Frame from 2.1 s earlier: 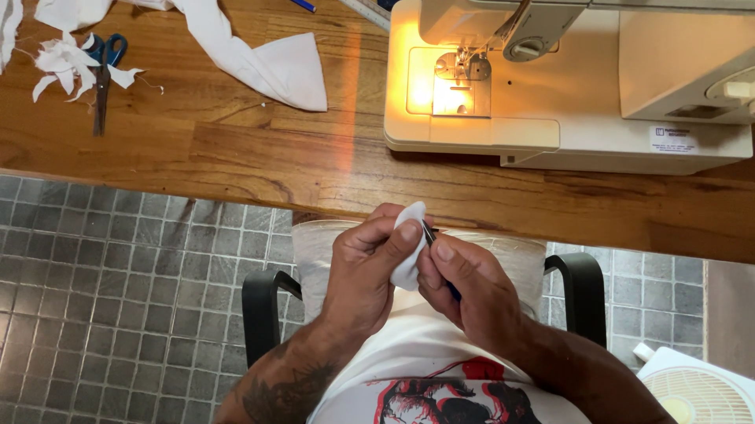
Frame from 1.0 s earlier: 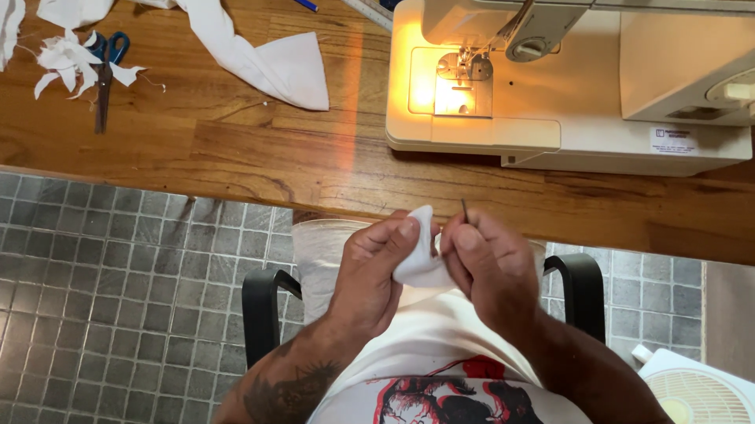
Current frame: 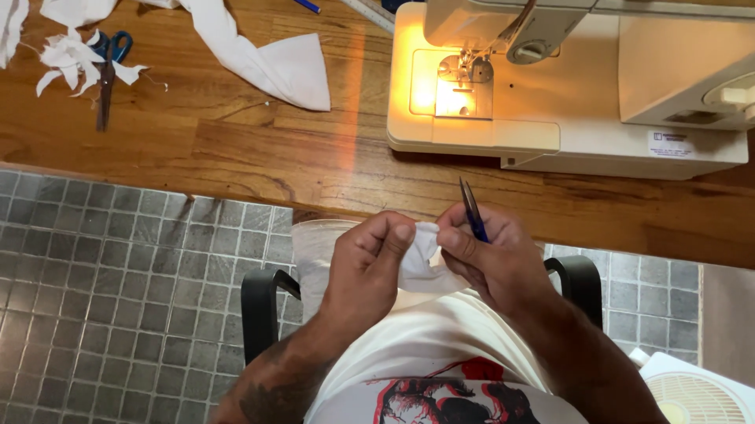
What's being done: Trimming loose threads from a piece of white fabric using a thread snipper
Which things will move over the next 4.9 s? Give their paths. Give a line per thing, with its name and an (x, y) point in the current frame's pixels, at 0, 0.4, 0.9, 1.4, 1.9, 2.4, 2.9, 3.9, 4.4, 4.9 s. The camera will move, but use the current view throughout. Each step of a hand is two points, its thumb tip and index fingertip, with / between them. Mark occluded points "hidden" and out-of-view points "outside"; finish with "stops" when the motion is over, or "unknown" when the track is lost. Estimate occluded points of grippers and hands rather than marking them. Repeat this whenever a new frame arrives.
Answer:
blue thread snipper: (474, 217) (480, 214) (483, 221) (486, 210) (457, 252) (478, 252) (480, 250) (472, 257) (462, 255) (454, 256)
left hand: (409, 221)/(424, 240) (406, 211)/(423, 230) (422, 231)/(425, 226) (438, 249)/(440, 245) (421, 236)/(424, 238) (418, 228)/(423, 223) (416, 239)/(408, 213) (415, 243)/(412, 224) (409, 244)/(410, 237) (406, 247)/(407, 242)
right hand: (439, 230)/(439, 231) (439, 226)/(437, 223) (433, 230)/(437, 224) (450, 219)/(444, 225) (469, 259)/(451, 279) (443, 250)/(445, 244) (438, 244)/(440, 236) (443, 255)/(457, 225) (451, 252)/(458, 220) (441, 259)/(444, 227)

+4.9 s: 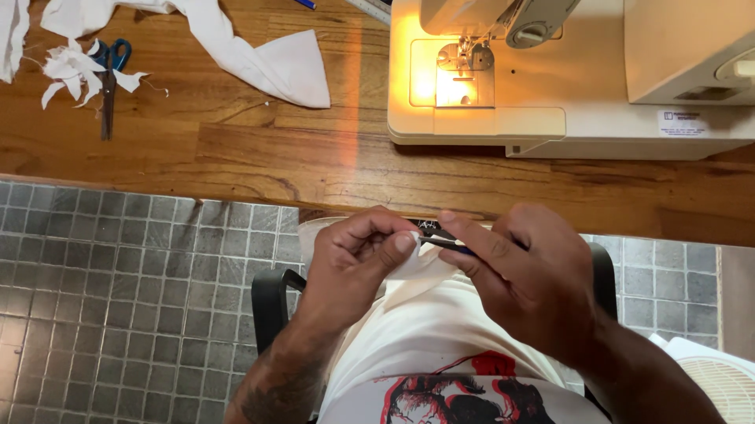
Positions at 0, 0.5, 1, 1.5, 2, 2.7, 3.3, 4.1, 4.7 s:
small white fabric piece: (418, 264) (412, 265) (411, 264) (411, 264) (411, 264) (419, 270) (410, 270) (405, 277) (413, 262)
blue thread snipper: (460, 247) (478, 245) (464, 250) (466, 250) (454, 250) (460, 248) (463, 258) (465, 252) (476, 249)
left hand: (411, 241)/(412, 236) (407, 240)/(409, 239) (407, 241)/(410, 237) (408, 242)/(409, 237) (408, 243)/(412, 240) (405, 245)/(410, 246) (412, 243)/(416, 240) (415, 256)/(420, 249) (410, 237)/(409, 232)
right hand: (447, 251)/(448, 218) (448, 254)/(457, 215) (447, 259)/(449, 218) (448, 257)/(449, 217) (447, 259)/(444, 222) (437, 262)/(443, 221) (445, 263)/(457, 229) (442, 271)/(438, 231) (449, 249)/(461, 217)

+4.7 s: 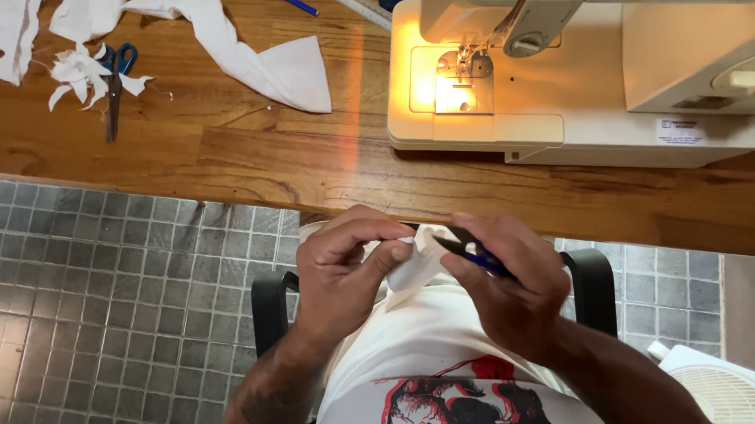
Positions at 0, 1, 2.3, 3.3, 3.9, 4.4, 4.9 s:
blue thread snipper: (475, 254) (459, 255) (483, 260) (467, 254) (474, 257) (473, 254) (470, 244)
right hand: (448, 254)/(461, 223) (451, 264)/(447, 228) (457, 267)/(455, 249) (449, 254)/(443, 247) (443, 258)/(440, 246) (445, 256)/(443, 249) (456, 253)/(450, 243)

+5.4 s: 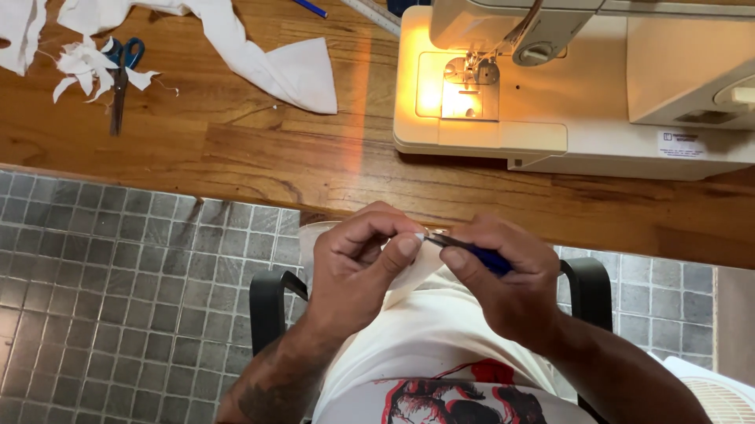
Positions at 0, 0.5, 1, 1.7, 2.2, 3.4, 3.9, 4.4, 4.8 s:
small white fabric piece: (421, 264) (420, 267) (422, 268) (415, 272) (411, 271) (414, 285) (420, 274) (434, 232) (441, 236)
blue thread snipper: (474, 252) (482, 266) (484, 265) (472, 251) (455, 243) (535, 251) (533, 218) (523, 180) (491, 155)
left hand: (415, 239)/(417, 232) (415, 241)/(421, 245) (419, 242)/(425, 246) (417, 245)/(421, 239) (415, 241)/(419, 238) (410, 249)/(419, 264) (429, 234)/(438, 248) (437, 194)/(434, 217) (447, 209)/(444, 221)
right hand: (446, 251)/(450, 234) (454, 267)/(448, 250) (460, 267)/(453, 250) (448, 259)/(446, 243) (453, 257)/(447, 235) (484, 259)/(490, 244) (496, 224)/(493, 217) (490, 185)/(489, 177) (474, 159)/(458, 186)

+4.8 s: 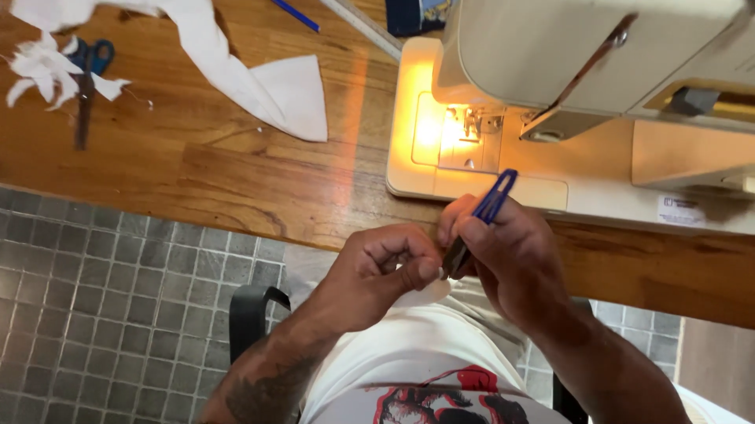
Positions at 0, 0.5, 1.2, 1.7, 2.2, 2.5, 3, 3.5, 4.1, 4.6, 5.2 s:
small white fabric piece: (427, 292) (424, 302) (425, 312) (425, 315) (425, 321) (417, 331) (416, 312) (414, 312) (404, 317) (406, 300) (400, 313)
blue thread snipper: (484, 214) (510, 246) (514, 282) (517, 306) (508, 308) (468, 252) (518, 321) (502, 355) (436, 302) (501, 298) (464, 330)
left hand: (435, 265)/(431, 273) (421, 273)/(421, 284) (425, 292)/(427, 295) (427, 297)/(431, 300) (428, 302)/(430, 306) (428, 308)/(430, 304) (418, 289)/(420, 286) (419, 290)/(422, 283) (415, 281)/(418, 286) (396, 255)/(396, 222) (383, 262)/(348, 267)
right hand: (466, 221)/(447, 240) (488, 260)/(475, 255) (483, 293)/(474, 283) (483, 314)/(456, 314) (470, 318)/(462, 306) (449, 258)/(443, 276) (468, 320)/(487, 311) (456, 331)/(477, 326) (451, 310)/(447, 285) (477, 279)/(455, 257) (407, 311)/(420, 311)

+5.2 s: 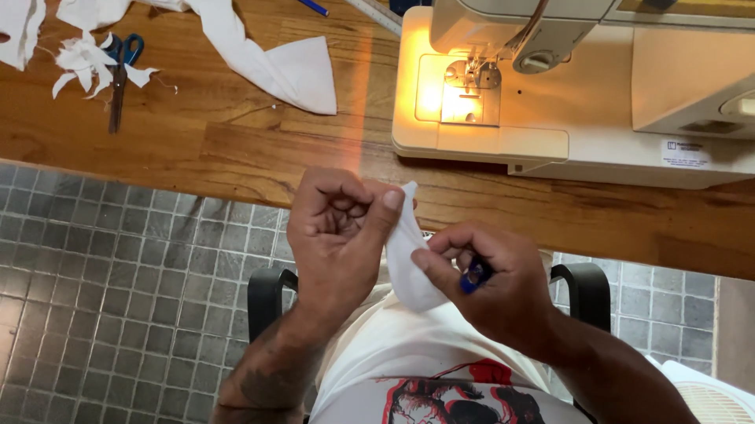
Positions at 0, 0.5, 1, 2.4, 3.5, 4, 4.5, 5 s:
small white fabric piece: (412, 252) (425, 246) (429, 250) (425, 238) (410, 212) (409, 196) (412, 225) (424, 243)
blue thread snipper: (474, 274) (499, 245) (543, 223) (486, 268) (499, 269) (504, 271) (490, 281) (494, 264)
left hand: (394, 197)/(362, 200) (422, 237)/(423, 213) (423, 240)/(419, 208) (432, 239)/(433, 203) (374, 185)/(358, 147) (407, 207)/(380, 131) (402, 210)/(387, 142) (423, 241)/(422, 177)
right hand: (419, 258)/(432, 258) (443, 231)/(439, 224) (487, 193)/(485, 202) (444, 235)/(443, 220) (461, 257)/(472, 253) (444, 260)/(454, 243) (443, 262)/(445, 254) (431, 262)/(438, 227)

